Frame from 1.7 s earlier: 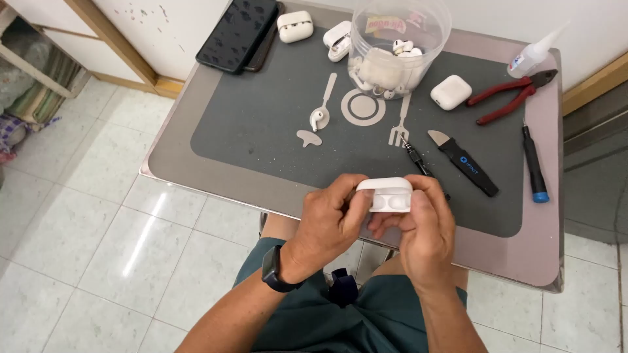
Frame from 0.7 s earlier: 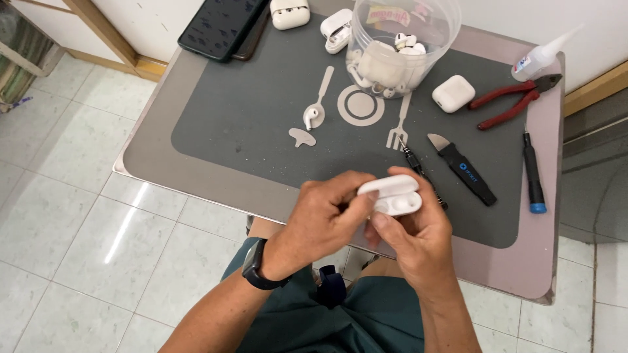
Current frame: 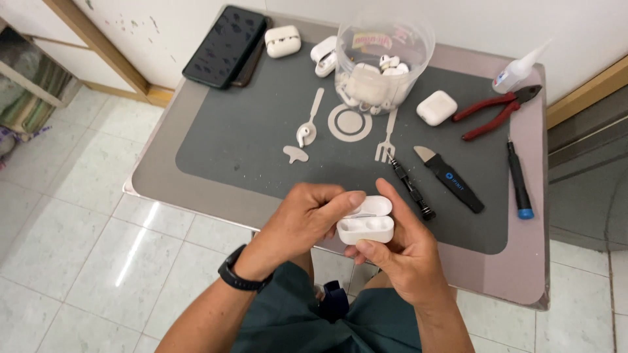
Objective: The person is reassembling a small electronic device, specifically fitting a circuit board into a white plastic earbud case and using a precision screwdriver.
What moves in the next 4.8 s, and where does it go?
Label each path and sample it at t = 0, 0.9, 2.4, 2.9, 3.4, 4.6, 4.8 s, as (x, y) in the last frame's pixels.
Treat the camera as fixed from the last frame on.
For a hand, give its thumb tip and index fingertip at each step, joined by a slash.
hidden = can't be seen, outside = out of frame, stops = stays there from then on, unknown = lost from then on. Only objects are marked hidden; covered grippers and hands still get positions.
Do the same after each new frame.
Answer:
white earbud case with empty wells: (366, 221) (375, 222) (351, 211) stops
white earbud case with blue light: hidden hidden (390, 207) (396, 191) (398, 190) (415, 220) (411, 220)
white earbud: (304, 134) (304, 134) hidden hidden hidden (436, 226) (424, 228)
left hand: (360, 193)/(336, 228) (359, 215)/(367, 215) (383, 193)/(403, 175) (362, 147)/(369, 136) (318, 117)/(303, 131) (432, 224)/(440, 214) (425, 237)/(423, 220)
right hand: (362, 242)/(380, 182) (366, 234)/(383, 182) (392, 230)/(381, 217) (402, 213)/(389, 196) (403, 212)/(393, 193) (407, 242)/(394, 226) (402, 243)/(392, 225)

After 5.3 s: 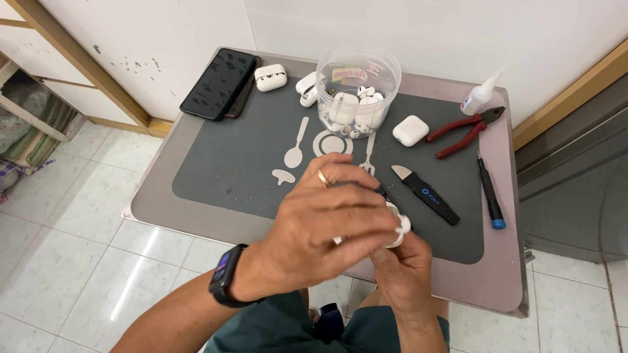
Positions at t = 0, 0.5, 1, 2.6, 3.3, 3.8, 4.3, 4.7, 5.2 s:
white earbud case with empty wells: (335, 225) (335, 225) (335, 225) (335, 225) (339, 219) (347, 218) (345, 221) (348, 218) (351, 218)
white earbud case with blue light: (395, 226) (393, 224) (381, 221) hidden hidden hidden hidden hidden hidden
left hand: (395, 233)/(394, 227) (392, 231)/(390, 234) (379, 254)/(375, 174) (330, 228)/(337, 186) (337, 237)/(339, 195) (321, 213)/(333, 201) (326, 222)/(332, 204) (335, 238)/(339, 202) (343, 235)/(347, 211)

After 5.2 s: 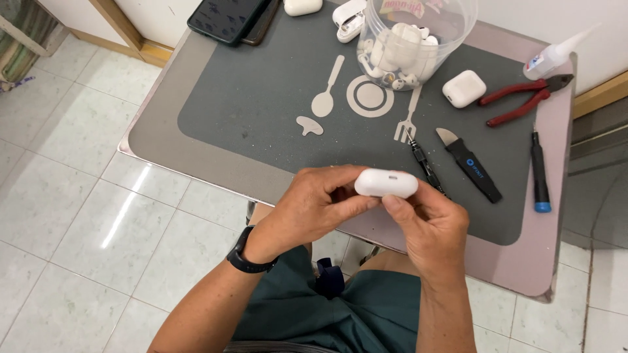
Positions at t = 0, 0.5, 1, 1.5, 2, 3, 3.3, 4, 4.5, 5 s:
white earbud case with empty wells: (387, 183) (380, 179) (380, 188) (368, 191) (363, 196) (405, 23) stops
white earbud case bottom shell: (348, 13) (348, 13) (348, 13) (348, 13) (348, 13) (348, 13) (348, 13) (346, 23) (324, 50) (360, 161)
white earbud case inner tray: (350, 27) (350, 27) (350, 27) (350, 27) (350, 27) (350, 27) (350, 27) (344, 34) (319, 63) (369, 178)
left hand: (377, 202)/(384, 175) (369, 203)/(370, 148) (363, 208)/(378, 191) (356, 174)/(363, 163) (349, 171)/(360, 166) outside (299, 6)/(303, 15) (342, 40)/(348, 15) (315, 74)/(332, 31) (367, 196)/(361, 158)
right hand: (387, 198)/(394, 174) (415, 182)/(386, 192) (381, 211)/(398, 170) (370, 220)/(398, 166) (364, 223)/(389, 172) (389, 204)/(388, 173) (386, 207)/(385, 179) (393, 203)/(391, 179) (393, 203)/(391, 178) (373, 190)/(391, 163)

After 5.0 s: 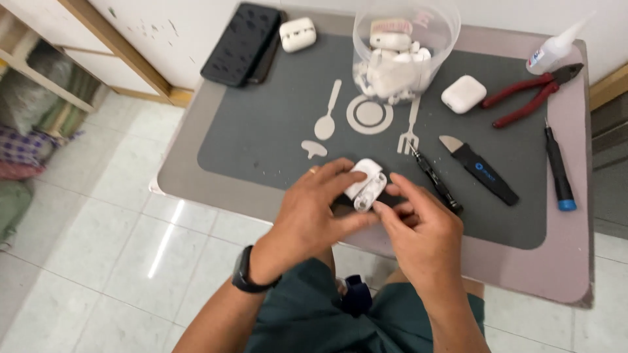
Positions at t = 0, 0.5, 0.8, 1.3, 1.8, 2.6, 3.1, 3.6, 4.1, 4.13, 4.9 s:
white earbud case bottom shell: (361, 176) (343, 173) (332, 175) stops
white earbud case inner tray: (371, 192) (386, 206) (394, 213) (381, 200) (385, 199) (390, 202) (390, 186) (404, 198) (410, 196) (409, 196) (401, 200)
white earbud case lid: hidden (382, 202) (390, 210) (375, 198) (378, 196) (385, 198) (383, 184) (397, 195) (396, 188) (395, 187) (394, 197)
left hand: (371, 210)/(363, 174) (349, 184)/(346, 157) (377, 209)/(375, 182) (377, 214)/(381, 175) (377, 210)/(382, 173) (375, 219)/(393, 182) (371, 202)/(372, 159) (385, 220)/(392, 180) (378, 205)/(381, 172) (373, 203)/(378, 173) (388, 219)/(388, 187)
right hand: (378, 204)/(392, 176) (366, 205)/(378, 166) (385, 215)/(415, 166) (390, 203)/(391, 202) (393, 200)/(397, 182) (391, 211)/(396, 201) (381, 206)/(376, 194) (400, 206)/(399, 198) (402, 206)/(401, 188) (403, 206)/(401, 188) (393, 213)/(392, 195)

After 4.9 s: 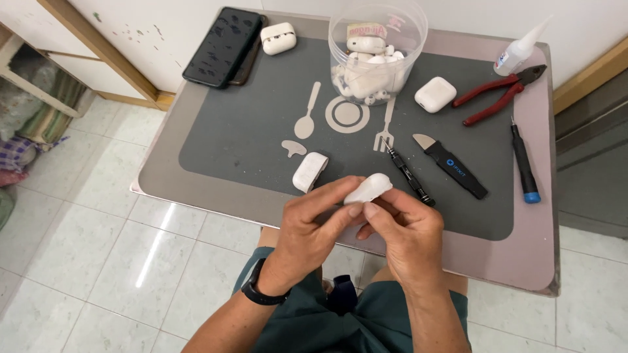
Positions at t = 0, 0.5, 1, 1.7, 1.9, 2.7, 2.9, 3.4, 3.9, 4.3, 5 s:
white earbud case inner tray: (373, 191) (374, 192) (380, 183) (366, 186) (366, 186) (375, 179) (373, 178) (367, 176) (363, 185) (374, 189) (376, 196)
white earbud case lid: (367, 189) (369, 190) (373, 181) (351, 182) (352, 183) (360, 174) (359, 175) (364, 172) (356, 191) stops
left hand: (360, 210)/(359, 179) (359, 210)/(359, 168) (359, 200)/(367, 167) (346, 191)/(345, 163) (351, 192)/(346, 165) (349, 184)/(345, 159) (351, 184)/(348, 158) (355, 178)/(362, 161) (348, 174)/(363, 186) (357, 191)/(370, 180) (359, 197)/(360, 164)
right hand: (368, 205)/(367, 188) (371, 210)/(383, 172) (375, 198)/(385, 165) (369, 193)/(370, 187) (367, 195)/(369, 186) (372, 190)/(381, 174) (365, 193)/(379, 171) (379, 197)/(392, 174) (370, 190)/(374, 169) (382, 190)/(375, 182) (381, 197)/(374, 191)

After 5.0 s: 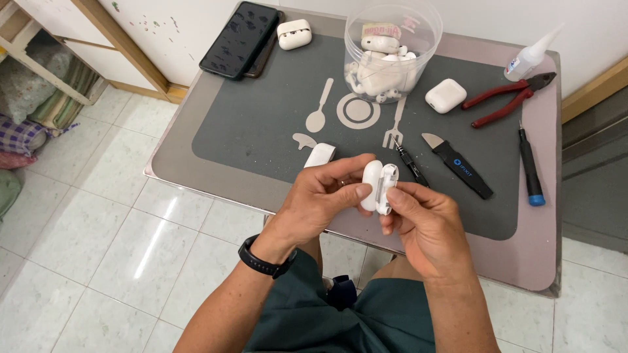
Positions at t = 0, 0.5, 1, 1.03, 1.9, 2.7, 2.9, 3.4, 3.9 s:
white earbud case bottom shell: (319, 156) (319, 156) (319, 156) (319, 156) (320, 159) (350, 174) (350, 175) (319, 157) (318, 162)
white earbud case inner tray: (388, 189) (402, 177) (439, 167) (438, 166) (260, 135) stops
white earbud case lid: (371, 185) (360, 205) (316, 175) (313, 173) (244, 126) stops
left hand: (370, 190)/(373, 158) (340, 174)/(346, 143) (406, 222)/(407, 215) (407, 223)/(407, 217) (320, 162)/(310, 147) (329, 164)/(352, 161) (325, 162)/(351, 158) (320, 158)/(325, 143) (324, 173)/(321, 155)
right hand: (392, 191)/(384, 185) (404, 181)/(401, 176) (436, 172)/(436, 169) (435, 173)/(435, 169) (372, 176)/(369, 176) (356, 186)/(372, 162) (357, 188)/(371, 163) (407, 187)/(419, 181) (401, 183)/(406, 163)

